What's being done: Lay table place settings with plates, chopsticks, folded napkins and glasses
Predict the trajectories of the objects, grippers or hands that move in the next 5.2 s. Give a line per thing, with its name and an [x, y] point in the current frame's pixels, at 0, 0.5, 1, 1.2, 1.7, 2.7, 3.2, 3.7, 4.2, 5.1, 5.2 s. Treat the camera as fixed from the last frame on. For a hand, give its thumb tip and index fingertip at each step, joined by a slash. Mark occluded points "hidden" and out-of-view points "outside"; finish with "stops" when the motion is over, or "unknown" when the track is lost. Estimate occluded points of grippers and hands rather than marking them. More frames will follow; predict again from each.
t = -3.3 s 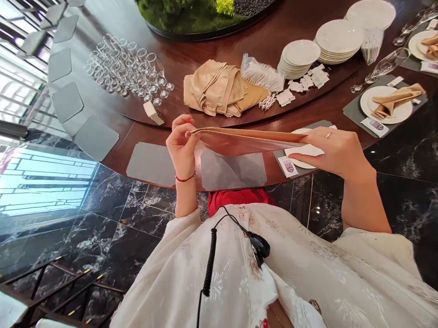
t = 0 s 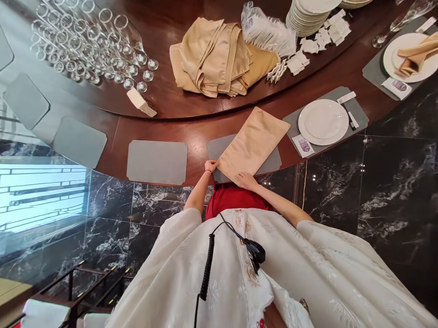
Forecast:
beige cloth napkin: [253, 146] [250, 146] [246, 151] [246, 152] [246, 155] [245, 154] [248, 151] [249, 144] stops
left hand: [220, 165]/[219, 164] [220, 168]/[217, 164] [229, 183]/[225, 184] [227, 186]/[222, 186] [234, 122]/[233, 122] [236, 132]/[236, 126] [239, 193]/[242, 184] [230, 177]/[231, 178] [230, 172]/[227, 174] stops
right hand: [242, 186]/[237, 178] [239, 185]/[232, 183] [254, 191]/[251, 181] [257, 193]/[258, 183] [256, 190]/[254, 192] [254, 193]/[256, 194] [261, 189]/[264, 184] [265, 182]/[266, 181] [263, 177]/[264, 180] [261, 172]/[262, 178] [261, 172]/[263, 176]

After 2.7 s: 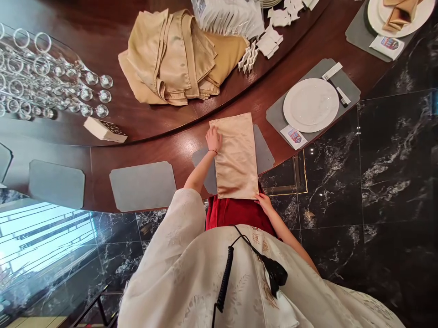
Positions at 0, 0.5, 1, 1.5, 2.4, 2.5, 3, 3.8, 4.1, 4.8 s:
beige cloth napkin: [235, 156] [237, 152] [237, 145] [236, 146] [236, 147] [236, 146] [233, 148] [233, 157] [231, 159] [225, 165]
left hand: [220, 135]/[219, 128] [238, 199]/[239, 189] [225, 184]/[226, 184] [224, 178]/[221, 181] [222, 177]/[221, 180] [221, 177]/[220, 178] [216, 175]/[213, 176] [216, 175]/[214, 179] [216, 175]/[213, 176] [204, 174]/[203, 173]
right hand: [253, 194]/[256, 194] [259, 189]/[261, 182] [261, 181]/[263, 179] [258, 176]/[260, 178] [256, 171]/[258, 176] [255, 170]/[259, 173] [252, 175]/[256, 174] [252, 170]/[252, 173] [248, 171]/[251, 173] [244, 178]/[249, 177]

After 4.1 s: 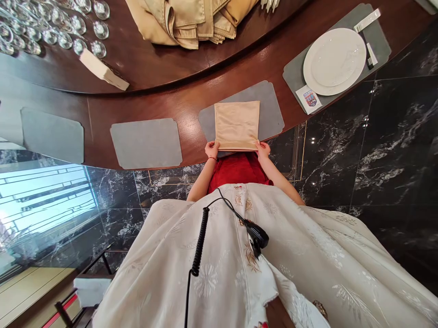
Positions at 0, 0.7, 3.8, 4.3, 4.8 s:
beige cloth napkin: [237, 126] [231, 129] hidden hidden [201, 146]
left hand: [220, 141]/[217, 143] [208, 137]/[207, 136] unknown

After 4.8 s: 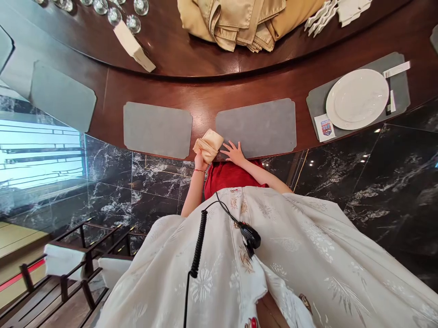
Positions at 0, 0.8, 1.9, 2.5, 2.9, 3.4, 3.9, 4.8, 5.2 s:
beige cloth napkin: [209, 145] [234, 149] [230, 149] [231, 148] [231, 147] [232, 147] [230, 146] [224, 151] [224, 151]
left hand: [200, 147]/[204, 143] [227, 145]/[227, 141] [228, 147]/[229, 149] [228, 147]/[230, 149] [228, 147]/[229, 149] [228, 147]/[231, 149] [226, 148]/[228, 150] [226, 147]/[228, 150] [228, 143]/[231, 144]
right hand: [223, 160]/[219, 153] [235, 152]/[239, 150] [232, 146]/[234, 140] [231, 142]/[234, 139] [233, 155]/[236, 153] [237, 151]/[242, 148] [230, 146]/[233, 145] [230, 155]/[222, 152] [235, 160]/[229, 158]

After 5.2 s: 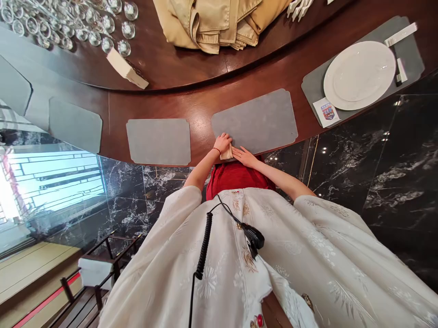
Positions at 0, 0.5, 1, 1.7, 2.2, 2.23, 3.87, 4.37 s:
beige cloth napkin: [227, 151] [229, 149] [252, 141] [351, 85] [333, 85] [334, 85] hidden hidden
left hand: [228, 143]/[232, 143] [224, 151]/[223, 149] [253, 144]/[253, 125] [342, 88]/[341, 86] unknown
right hand: [238, 159]/[232, 158] [230, 150]/[234, 145] [254, 135]/[252, 135] [347, 96]/[344, 94] [333, 95]/[336, 89] [332, 95]/[336, 88] [200, 109]/[200, 108] [139, 47]/[138, 41]

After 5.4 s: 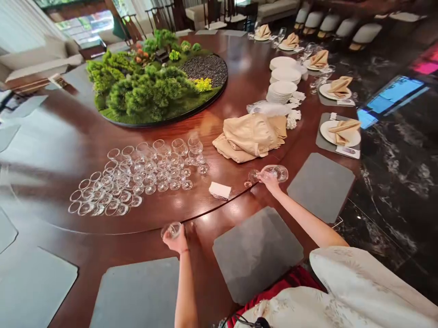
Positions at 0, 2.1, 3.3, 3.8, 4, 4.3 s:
large wine glass: [271, 174] [328, 109] stops
small stemmed glass: [172, 231] [351, 162] [303, 123] [320, 110] stops
left hand: [180, 224]/[170, 230] [336, 164]/[329, 171] [305, 129]/[294, 127] [322, 130]/[318, 132] [329, 159]/[326, 160] [340, 204]/[338, 205]
right hand: [256, 174]/[260, 175] [310, 118]/[307, 118] [380, 138]/[376, 145] [359, 138]/[354, 143] [350, 144]/[345, 149] unknown

